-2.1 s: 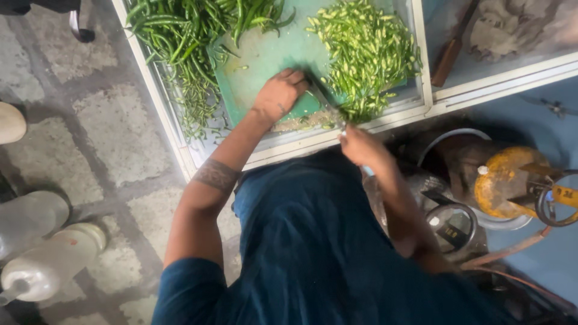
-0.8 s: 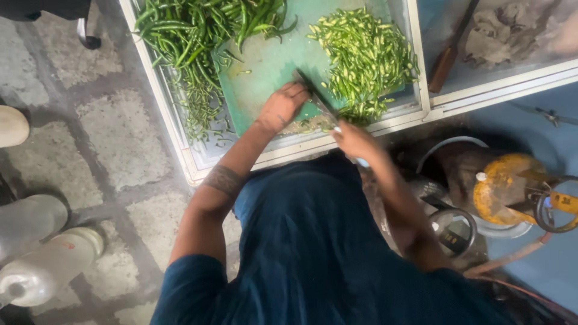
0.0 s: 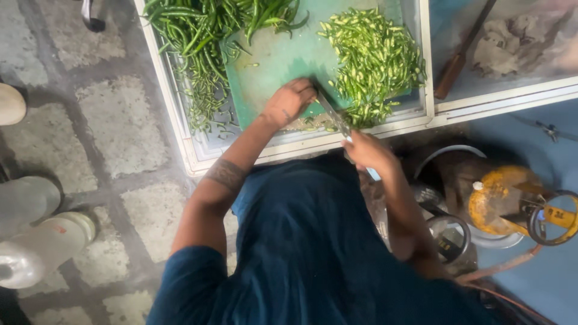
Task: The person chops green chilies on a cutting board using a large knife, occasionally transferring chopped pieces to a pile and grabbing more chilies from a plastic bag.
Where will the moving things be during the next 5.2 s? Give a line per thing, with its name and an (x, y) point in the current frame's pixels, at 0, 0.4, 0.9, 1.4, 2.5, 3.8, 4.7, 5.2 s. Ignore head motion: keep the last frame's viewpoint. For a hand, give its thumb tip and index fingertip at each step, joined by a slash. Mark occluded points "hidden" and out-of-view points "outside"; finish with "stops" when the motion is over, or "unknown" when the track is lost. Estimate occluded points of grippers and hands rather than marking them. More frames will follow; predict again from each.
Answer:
large knife with light blue handle: (340, 125) (337, 123) (330, 116) (332, 116) (344, 106) (334, 116) (340, 130) (330, 113)
left hand: (311, 100)/(313, 95) (304, 101)/(311, 97) (271, 101)/(269, 87) (215, 66)/(208, 74) (305, 97)/(316, 91) (310, 95)/(319, 92) (310, 101)/(317, 96) (304, 95)/(312, 88)
right hand: (341, 140)/(348, 140) (338, 142)/(346, 143) (334, 138)/(344, 139) (335, 138)/(345, 137) (341, 130)/(349, 127) (337, 137)/(343, 130) (340, 143)/(345, 141) (331, 133)/(340, 134)

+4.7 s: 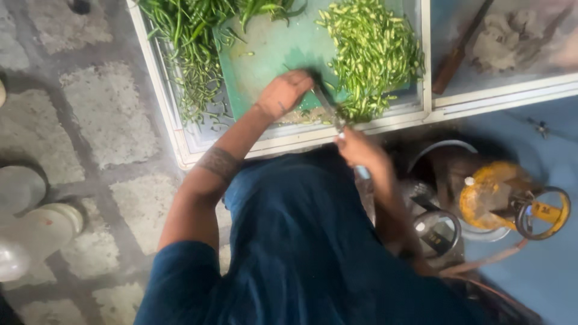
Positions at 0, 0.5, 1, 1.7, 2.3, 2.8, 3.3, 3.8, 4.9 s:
large knife with light blue handle: (334, 119) (323, 102) (327, 101) (328, 108) (328, 94) (331, 93) (324, 94) (329, 106) (327, 114)
green chili: (315, 92) (311, 85) (311, 84) (309, 82) hidden hidden hidden hidden hidden
left hand: (303, 89)/(310, 83) (296, 83)/(304, 75) (294, 87)/(304, 79) (302, 87)/(304, 80) (229, 74)/(221, 55) (180, 56)/(178, 50) (297, 85)/(301, 80) (297, 84)/(305, 80) (302, 85)/(303, 81)
right hand: (333, 132)/(339, 130) (325, 122)/(334, 123) (330, 123)/(338, 124) (331, 127)/(339, 130) (329, 116)/(339, 120) (329, 116)/(339, 121) (329, 115)/(338, 114) (332, 126)/(338, 121) (327, 131)/(334, 129)

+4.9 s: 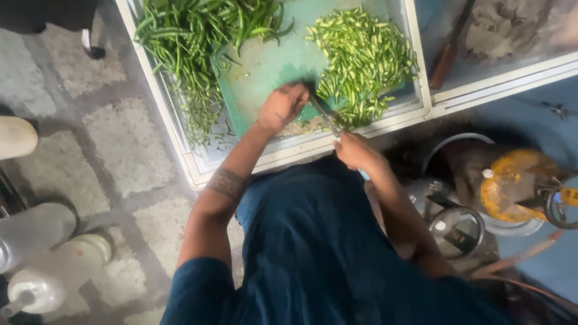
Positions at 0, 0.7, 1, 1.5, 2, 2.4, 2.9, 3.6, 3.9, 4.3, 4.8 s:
large knife with light blue handle: (331, 125) (329, 123) (321, 108) (335, 103) (333, 102) (323, 107) (323, 116) (319, 110) (318, 110) (321, 108) (323, 109)
left hand: (303, 100)/(303, 96) (300, 101)/(303, 95) (293, 100)/(296, 89) (237, 31)/(227, 4) (300, 88)/(289, 78) (293, 88)/(298, 85) (298, 97)/(306, 94) (302, 103)/(307, 98) (304, 103)/(309, 96) (297, 97)/(300, 91) (298, 97)/(305, 93)
right hand: (332, 141)/(339, 138) (330, 140)/(337, 141) (326, 128)/(335, 130) (337, 125)/(346, 131) (335, 126)/(345, 130) (324, 127)/(332, 133) (327, 133)/(334, 131) (324, 130)/(329, 132) (321, 130)/(331, 124) (323, 128)/(332, 127) (325, 126)/(335, 129)

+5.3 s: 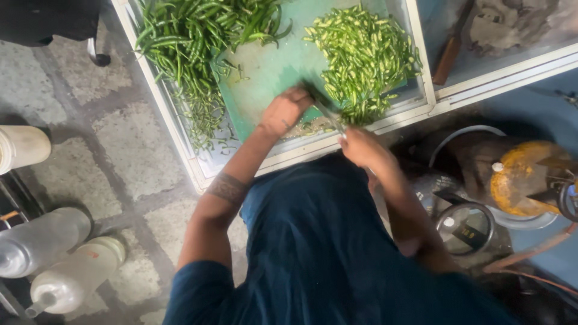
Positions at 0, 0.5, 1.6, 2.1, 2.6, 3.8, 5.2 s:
large knife with light blue handle: (335, 123) (320, 109) (328, 106) (329, 103) (337, 125) (312, 111) (311, 109)
green chili: hidden hidden hidden (312, 104) (311, 104) (306, 105) (301, 101)
left hand: (301, 107)/(311, 102) (306, 103)/(304, 98) (194, 52)/(186, 40) (299, 109)/(301, 100) (297, 105)/(303, 99) (299, 110)/(302, 102) (291, 106)/(295, 99)
right hand: (339, 139)/(344, 137) (326, 131)/(334, 130) (332, 130)/(344, 134) (331, 124)/(341, 127) (343, 143)/(349, 136) (318, 133)/(327, 130) (319, 132)/(327, 130)

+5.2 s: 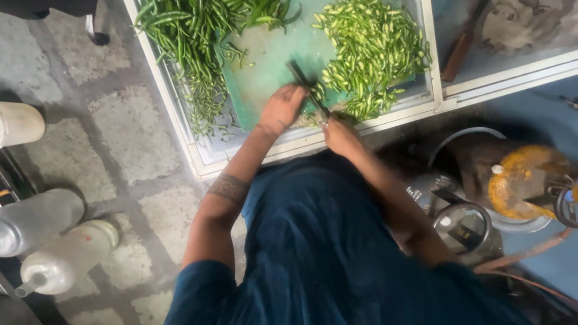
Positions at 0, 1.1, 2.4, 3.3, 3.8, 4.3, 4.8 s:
large knife with light blue handle: (319, 106) (340, 103) (343, 107) (337, 115) (333, 108) (334, 117) (326, 109)
green chili: hidden hidden (333, 93) (322, 100) stops
left hand: (299, 101)/(304, 94) (261, 29)/(257, 20) (318, 93)/(327, 87) (307, 102)/(316, 96) (306, 102)/(316, 96) (305, 102)/(316, 92) (309, 105)/(317, 97)
right hand: (325, 130)/(334, 128) (342, 125)/(352, 129) (343, 122)/(352, 122) (340, 135)/(348, 132) (340, 132)/(347, 132) (337, 134)/(343, 134) (327, 128)/(335, 129)

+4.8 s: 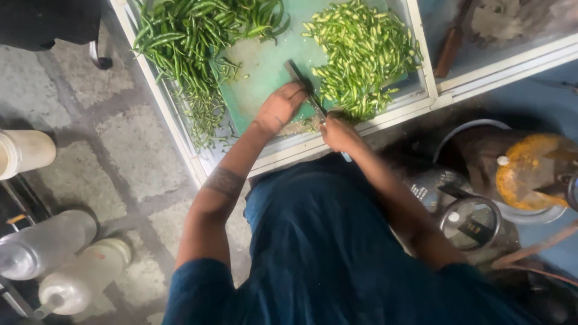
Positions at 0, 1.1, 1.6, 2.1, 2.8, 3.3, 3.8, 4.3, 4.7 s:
large knife with light blue handle: (317, 107) (334, 125) (314, 104) (320, 103) (332, 94) (331, 92) (336, 129) (327, 123) (322, 118)
green chili: hidden hidden hidden hidden hidden (299, 89) (305, 109) (304, 105) (303, 102)
left hand: (298, 105)/(305, 96) (303, 100)/(306, 95) (302, 98)/(301, 92) (300, 102)/(303, 93) (240, 26)/(244, 16) (285, 88)/(287, 84) (292, 106)/(297, 98) stops
right hand: (320, 126)/(328, 126) (334, 134)/(342, 137) (323, 127)/(331, 127) (327, 127)/(336, 124) (338, 118)/(348, 123) (335, 116)/(342, 119) (340, 145)/(348, 145) (328, 141)/(337, 133) (327, 137)/(335, 133)

